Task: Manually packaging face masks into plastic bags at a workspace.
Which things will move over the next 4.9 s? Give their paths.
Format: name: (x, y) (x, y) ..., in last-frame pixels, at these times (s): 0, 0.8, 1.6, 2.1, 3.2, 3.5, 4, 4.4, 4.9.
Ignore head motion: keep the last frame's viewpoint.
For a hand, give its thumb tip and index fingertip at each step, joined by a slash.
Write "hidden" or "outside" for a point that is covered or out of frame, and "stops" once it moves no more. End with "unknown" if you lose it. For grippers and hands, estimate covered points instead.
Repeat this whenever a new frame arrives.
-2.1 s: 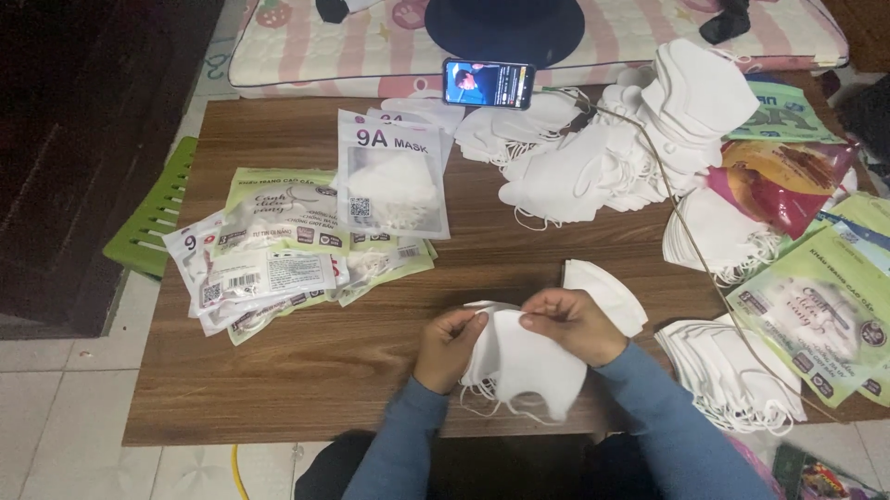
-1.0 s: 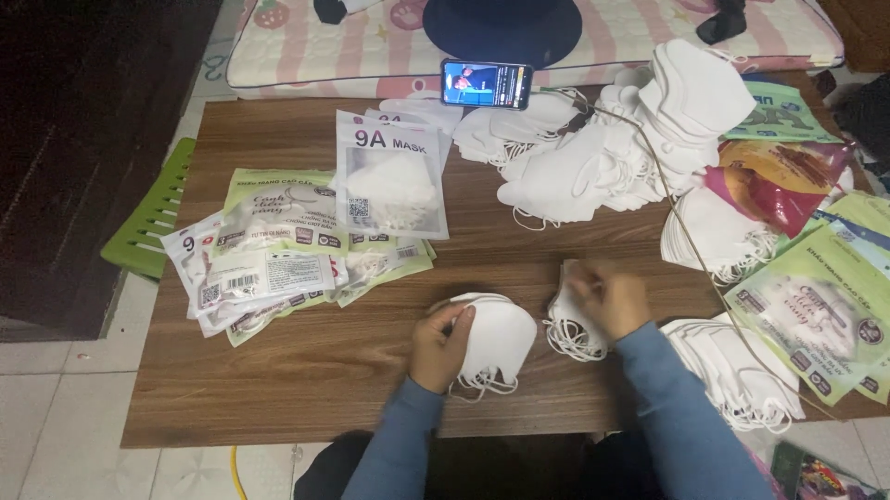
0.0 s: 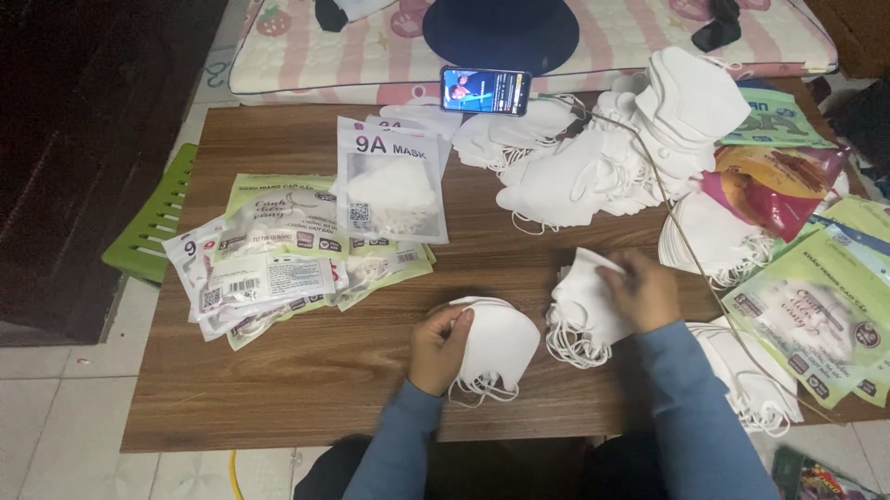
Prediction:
stack of white face masks: (494, 343) (507, 359) (505, 349) (513, 358) (511, 353) (513, 354) (507, 347) (439, 300) (450, 307)
stack of white face masks: hidden hidden hidden hidden hidden hidden hidden (485, 362) (531, 332)
white face mask: (591, 289) (521, 360) hidden hidden hidden hidden hidden hidden hidden
left hand: (467, 312)/(473, 310) (477, 319)/(483, 319) (474, 320)/(475, 316) (473, 318)/(475, 316) (483, 315)/(486, 310) (488, 321)/(490, 314) (498, 332)/(499, 309) (415, 299)/(414, 281) (424, 300)/(425, 284)
right hand: (603, 274)/(612, 261) (514, 337)/(515, 331) (595, 301)/(607, 280) (596, 298)/(606, 283) (518, 331)/(521, 328) (514, 333)/(518, 330) (508, 332)/(509, 319) (486, 334)/(491, 300) (536, 327)/(542, 282)

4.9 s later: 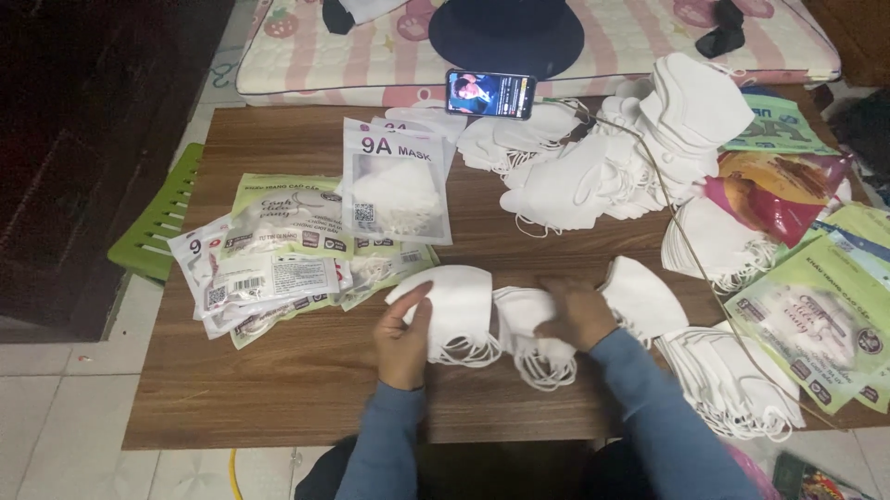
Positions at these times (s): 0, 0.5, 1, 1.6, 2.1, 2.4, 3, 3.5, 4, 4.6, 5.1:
stack of white face masks: (452, 308) (471, 321) (474, 324) (487, 339) (481, 336) (483, 337) (470, 326) (476, 337) (501, 354) (466, 323) (474, 328)
white face mask: hidden hidden hidden hidden hidden hidden (550, 311) (526, 354) (509, 360) hidden hidden
left hand: (426, 301)/(427, 285) (457, 311)/(461, 298) (460, 313)/(466, 300) (488, 324)/(484, 315) (465, 314)/(466, 311) (463, 313)/(463, 311) (447, 307)/(453, 305) (460, 311)/(467, 312) (476, 319)/(481, 328) (450, 306)/(457, 312) (451, 307)/(460, 310)
right hand: (537, 328)/(543, 284) (552, 305)/(555, 279) (549, 311)/(550, 294) (516, 338)/(517, 326) (541, 306)/(542, 285) (548, 313)/(549, 289) (554, 309)/(560, 284) (531, 328)/(529, 320) (509, 330)/(510, 325) (537, 309)/(541, 285) (545, 314)/(551, 287)

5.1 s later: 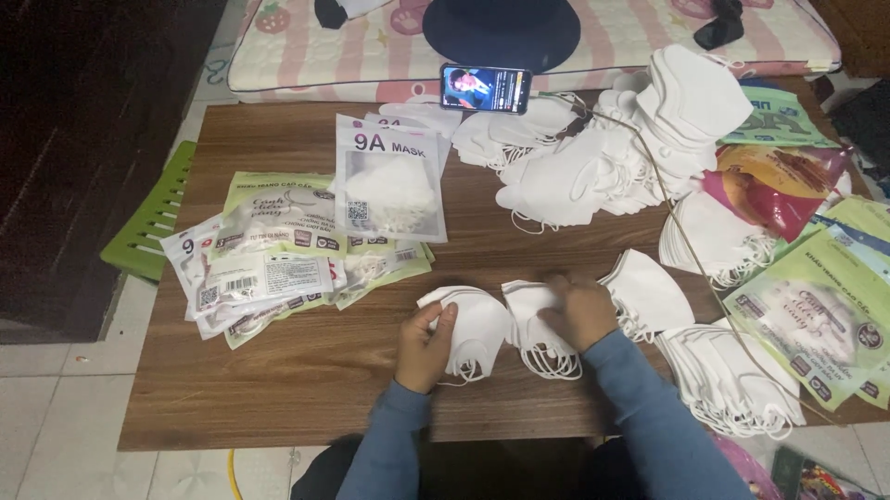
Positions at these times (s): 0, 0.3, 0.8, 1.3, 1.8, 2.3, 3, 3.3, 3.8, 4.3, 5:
stack of white face masks: (473, 326) (461, 320) (492, 346) (499, 346) (462, 320) (471, 326) (479, 339) (498, 349) (496, 350) (466, 322) (469, 322)
white face mask: hidden (543, 313) (506, 348) (505, 346) hidden hidden hidden hidden hidden hidden hidden
left hand: (450, 305)/(459, 308) (446, 303)/(453, 305) (464, 314)/(474, 319) (462, 309)/(478, 323) (448, 300)/(450, 300) (446, 306)/(454, 305) (464, 313)/(472, 315) (463, 311)/(475, 318) (475, 323)/(477, 322) (446, 308)/(447, 302) (447, 308)/(449, 305)
right hand: (545, 312)/(551, 284) (561, 295)/(559, 289) (517, 322)/(514, 316) (515, 318)/(513, 314) (529, 308)/(531, 293) (539, 315)/(544, 288) (510, 342)/(517, 330) (504, 346)/(513, 337) (497, 348)/(506, 337) (536, 314)/(545, 280) (546, 301)/(547, 281)

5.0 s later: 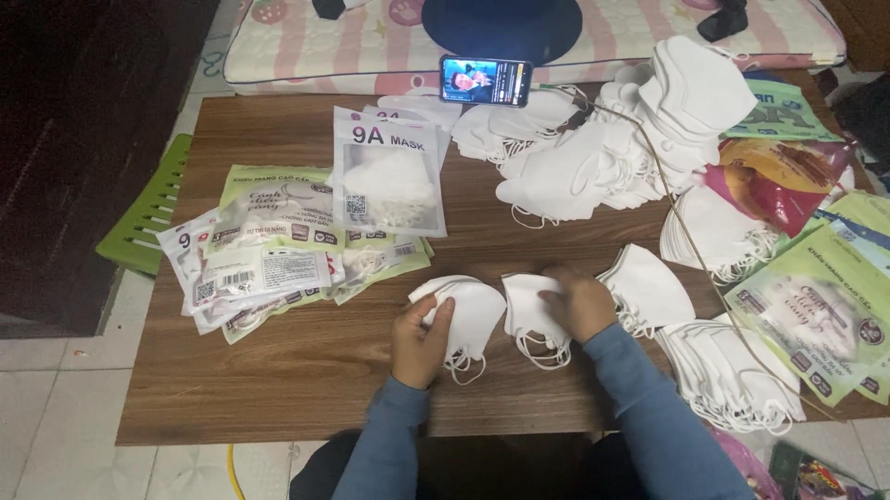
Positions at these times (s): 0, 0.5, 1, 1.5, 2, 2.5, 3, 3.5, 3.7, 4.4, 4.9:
stack of white face masks: (469, 317) (465, 317) (494, 340) (498, 344) (473, 322) (475, 317) (492, 333) (497, 335) (474, 316) (489, 323) (501, 322)
stack of white face masks: (533, 311) (533, 311) (533, 311) (533, 311) (533, 311) (533, 311) (533, 311) (533, 311) (496, 310) hidden hidden
white face mask: hidden (540, 293) (504, 337) (502, 343) hidden hidden hidden hidden hidden hidden hidden
white face mask: hidden hidden hidden hidden hidden (555, 282) (518, 330) (505, 333) hidden hidden hidden
white face mask: hidden hidden hidden hidden hidden hidden hidden hidden (541, 277) (562, 262) (516, 316)
left hand: (447, 303)/(449, 299) (446, 301)/(446, 298) (462, 310)/(469, 310) (472, 317)/(473, 313) (454, 305)/(456, 299) (447, 298)/(452, 295) (474, 298)/(465, 295) (477, 303)/(466, 295) (459, 292)/(450, 287) (462, 288)/(449, 284) (460, 288)/(471, 286)
right hand: (547, 296)/(548, 275) (556, 276)/(560, 270) (516, 311)/(516, 309) (508, 315)/(509, 314) (550, 300)/(555, 270) (577, 274)/(582, 265) (534, 310)/(538, 304) (526, 311)/(529, 304) (554, 268)/(561, 257) (576, 258)/(585, 230) (522, 307)/(527, 295)

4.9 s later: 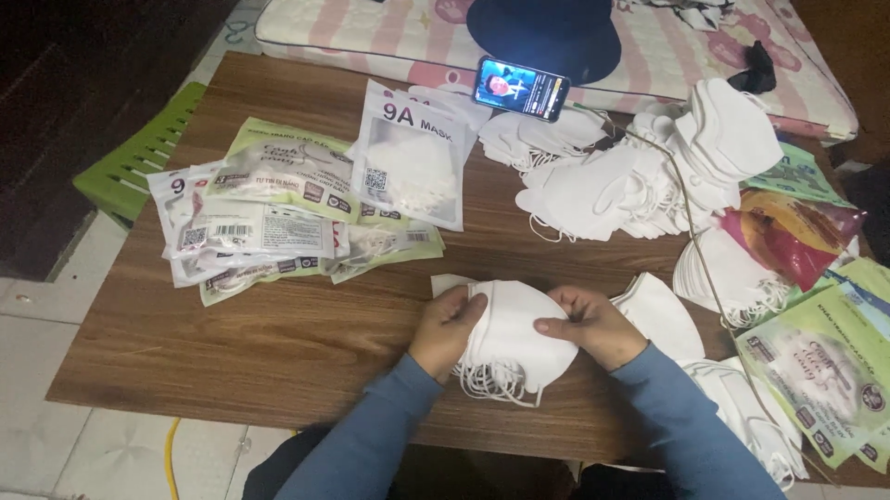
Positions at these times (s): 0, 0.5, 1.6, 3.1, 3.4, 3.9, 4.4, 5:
stack of white face masks: (512, 337) (504, 335) (467, 300) (481, 325) (478, 321) (466, 318) (497, 328) (478, 314)
white face mask: hidden hidden hidden hidden hidden (533, 314) (507, 326) hidden
left hand: (478, 295)/(487, 297) (500, 301)/(472, 290) (450, 281)/(456, 260) (455, 279)/(456, 282) (454, 278)/(452, 280) (453, 275)/(457, 279) (466, 280)/(467, 283) (455, 278)/(457, 276)
right hand: (535, 326)/(540, 315) (523, 327)/(527, 311) (585, 272)/(593, 265) (557, 294)/(571, 273) (560, 284)/(565, 274) (554, 291)/(556, 285) (524, 301)/(529, 299) (553, 288)/(562, 270)

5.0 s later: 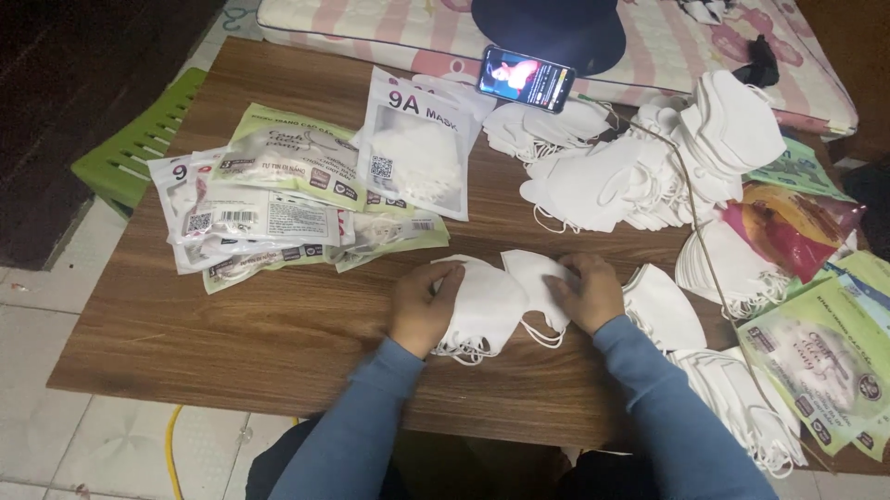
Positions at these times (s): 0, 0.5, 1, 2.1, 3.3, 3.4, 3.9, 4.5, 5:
stack of white face masks: (480, 304) (476, 305) (472, 302) (483, 310) (473, 311) (491, 315) stops
stack of white face masks: (662, 308) (662, 308) (662, 308) (662, 308) (662, 308) (662, 308) (662, 308) (633, 303) (600, 299)
white face mask: hidden hidden hidden (530, 274) (537, 297) (525, 308) (506, 318) hidden hidden
left hand: (458, 268)/(459, 266) (451, 268)/(455, 265) (448, 265)/(450, 262) (461, 273)/(458, 269) (466, 273)/(461, 272) (468, 273)/(463, 271) (484, 280)/(470, 276) (466, 274)/(465, 270) (467, 275)/(459, 274)
right hand: (552, 281)/(561, 263) (550, 284)/(562, 263) (578, 262)/(585, 255) (534, 280)/(535, 276) (554, 285)/(558, 289) (539, 292)/(539, 297) (518, 305)/(526, 308) (632, 302)/(625, 287) (607, 295)/(623, 257)

